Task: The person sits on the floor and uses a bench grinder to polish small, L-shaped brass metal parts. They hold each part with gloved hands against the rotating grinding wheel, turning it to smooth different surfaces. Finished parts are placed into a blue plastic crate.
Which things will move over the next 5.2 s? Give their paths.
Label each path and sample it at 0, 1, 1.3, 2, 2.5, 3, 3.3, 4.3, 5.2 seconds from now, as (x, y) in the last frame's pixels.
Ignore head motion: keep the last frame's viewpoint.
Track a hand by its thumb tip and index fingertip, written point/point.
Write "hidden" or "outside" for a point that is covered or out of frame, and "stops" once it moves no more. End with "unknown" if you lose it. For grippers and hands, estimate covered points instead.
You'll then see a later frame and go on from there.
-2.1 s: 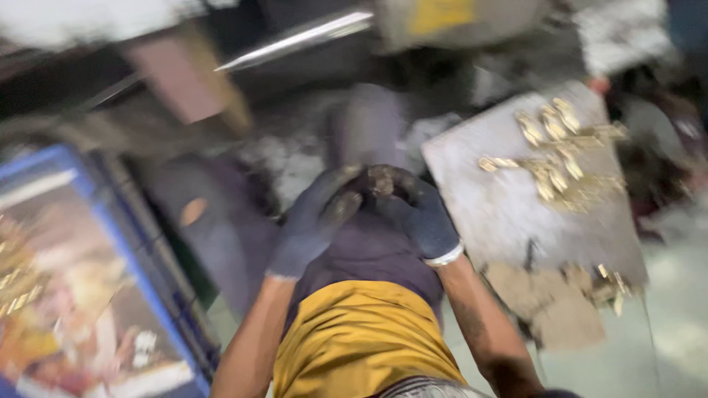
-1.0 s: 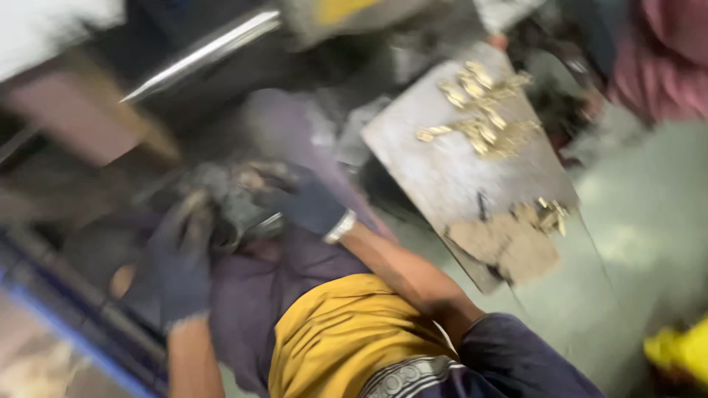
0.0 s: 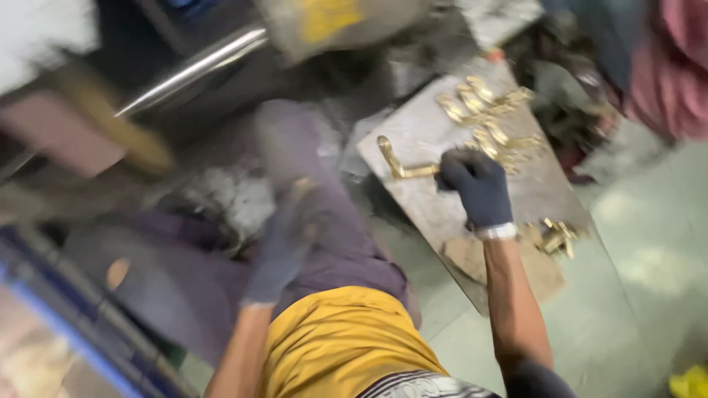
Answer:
L-shaped brass part: (400, 168) (226, 188) (221, 176) (219, 238) (247, 252) (246, 254) (249, 248) (314, 231) (307, 227)
left hand: (316, 224)/(303, 184) (218, 201)/(211, 181) (231, 193)/(217, 179) (219, 257)/(206, 230) (285, 278)/(286, 264) (286, 273)/(290, 261) (282, 272)/(288, 265) (308, 273)/(329, 251) (306, 265)/(328, 245)
right hand: (448, 166)/(444, 165) (213, 206)/(224, 184) (201, 190)/(213, 170) (236, 255)/(210, 232) (278, 281)/(243, 246) (279, 279)/(239, 246) (274, 278)/(245, 242) (307, 302)/(324, 252) (304, 301)/(314, 250)

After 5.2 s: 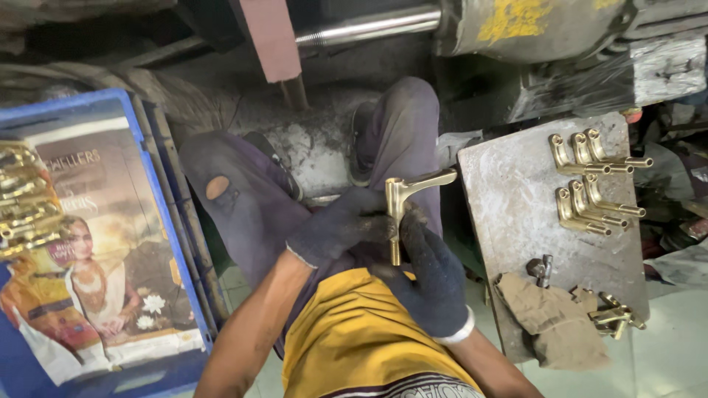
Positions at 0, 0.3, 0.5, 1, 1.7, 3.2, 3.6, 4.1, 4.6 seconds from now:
L-shaped brass part: (400, 197) (397, 191) (409, 193) (411, 191) (429, 181) (358, 178) (368, 186) (333, 185) (302, 188)
left hand: (394, 231)/(412, 221) (397, 215)/(410, 206) (412, 216)/(419, 215) (414, 214)/(423, 208) (414, 209)/(403, 186) (352, 201)/(346, 191) (365, 213)/(353, 205) (353, 213)/(344, 199) (346, 215)/(345, 194)
right hand: (374, 265)/(406, 219) (446, 263)/(500, 197) (459, 257)/(518, 180) (442, 243)/(506, 175) (454, 202)/(487, 153) (437, 192)/(461, 158) outside (497, 167)/(566, 129) (414, 208)/(440, 166)

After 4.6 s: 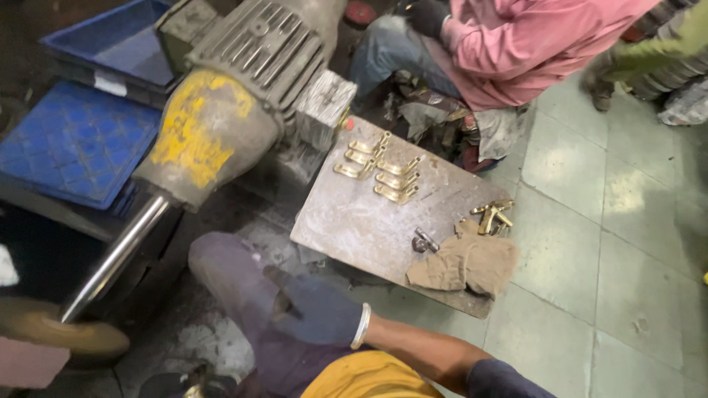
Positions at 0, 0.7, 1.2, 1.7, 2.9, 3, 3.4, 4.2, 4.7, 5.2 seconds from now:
L-shaped brass part: (195, 391) (266, 334) (275, 310) (255, 350) (346, 267) (348, 258) (357, 249) (365, 230) (393, 218) (329, 268)
left hand: (254, 365)/(240, 349) (255, 381)/(251, 367) (264, 352)/(262, 339) (287, 320)/(289, 314) (352, 289)/(343, 283) (360, 282)/(359, 287) (371, 272)/(366, 285) (409, 252)/(401, 241) (413, 233)/(427, 225) (292, 306)/(320, 280)
right hand: (277, 321)/(269, 270) (317, 337)/(281, 269) (311, 332)/(296, 287) (293, 301)/(280, 262) (420, 273)/(428, 232) (428, 269)/(437, 225) (400, 237)/(396, 195) (422, 272)/(430, 249) (408, 261)/(418, 243) (361, 295)/(366, 279)

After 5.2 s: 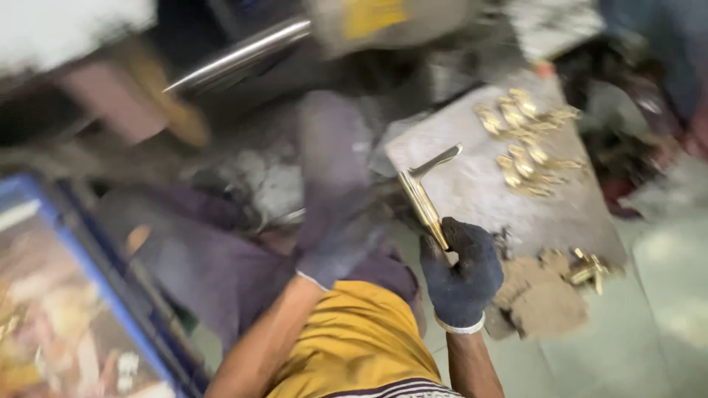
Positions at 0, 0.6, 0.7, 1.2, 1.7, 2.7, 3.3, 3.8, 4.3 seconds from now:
L-shaped brass part: (418, 190) (191, 193) (205, 174) (206, 153) (303, 219) (418, 199) (419, 192) (539, 104) (671, 20)
left hand: (362, 199)/(396, 195) (213, 186)/(223, 186) (207, 176)/(216, 177) (214, 166)/(222, 162) (285, 212)/(302, 193) (405, 183)/(422, 173) (405, 174)/(425, 168) (355, 144)/(364, 135) (306, 150)/(322, 139)
right hand: (429, 233)/(447, 223) (202, 210)/(212, 197) (193, 195)/(205, 184) (179, 169)/(196, 157) (305, 274)/(319, 273) (390, 247)/(418, 247) (396, 239)/(418, 236) (565, 145)/(584, 124) (697, 58)/(696, 41)

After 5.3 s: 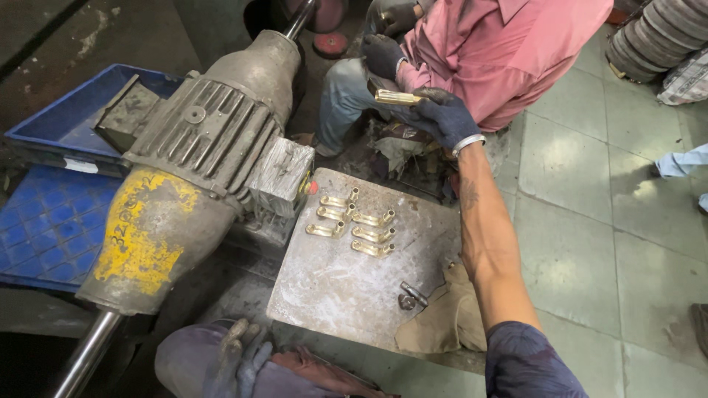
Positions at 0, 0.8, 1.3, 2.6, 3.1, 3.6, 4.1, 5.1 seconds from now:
L-shaped brass part: (389, 96) (290, 284) outside outside outside outside outside outside
left hand: (230, 345)/(242, 325) (241, 365)/(234, 348) outside outside outside outside outside outside
right hand: (421, 104)/(415, 95) (332, 275)/(321, 252) outside outside outside outside outside outside

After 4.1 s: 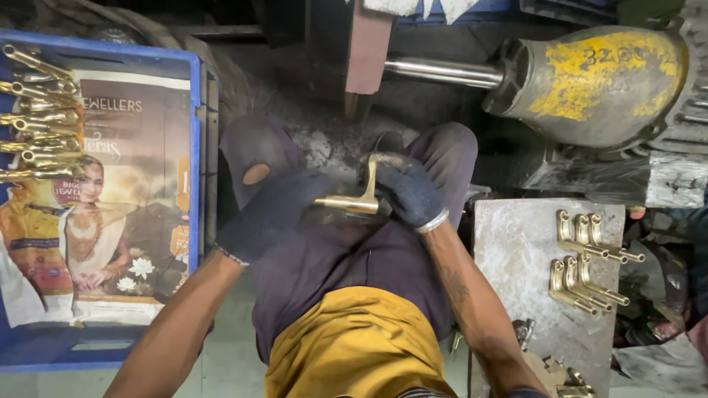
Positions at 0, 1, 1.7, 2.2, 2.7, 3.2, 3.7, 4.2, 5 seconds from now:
L-shaped brass part: (361, 200) (344, 139) (350, 153) (381, 243) (371, 241) (377, 220) (394, 209) (362, 134) (340, 118)
left hand: (320, 209)/(340, 183) (336, 145)/(324, 124) (320, 157)/(320, 148) (347, 258)/(351, 227) (340, 219)/(342, 201) (362, 178)/(367, 181) (379, 222)/(384, 191) (349, 134)/(351, 110) (334, 101)/(330, 80)
right hand: (375, 173)/(366, 172) (364, 132)/(361, 132) (369, 155)/(360, 145) (409, 194)/(400, 179) (430, 211)/(424, 191) (437, 220)/(428, 204) (439, 221)/(434, 199) (402, 151)/(396, 139) (380, 139)/(373, 133)

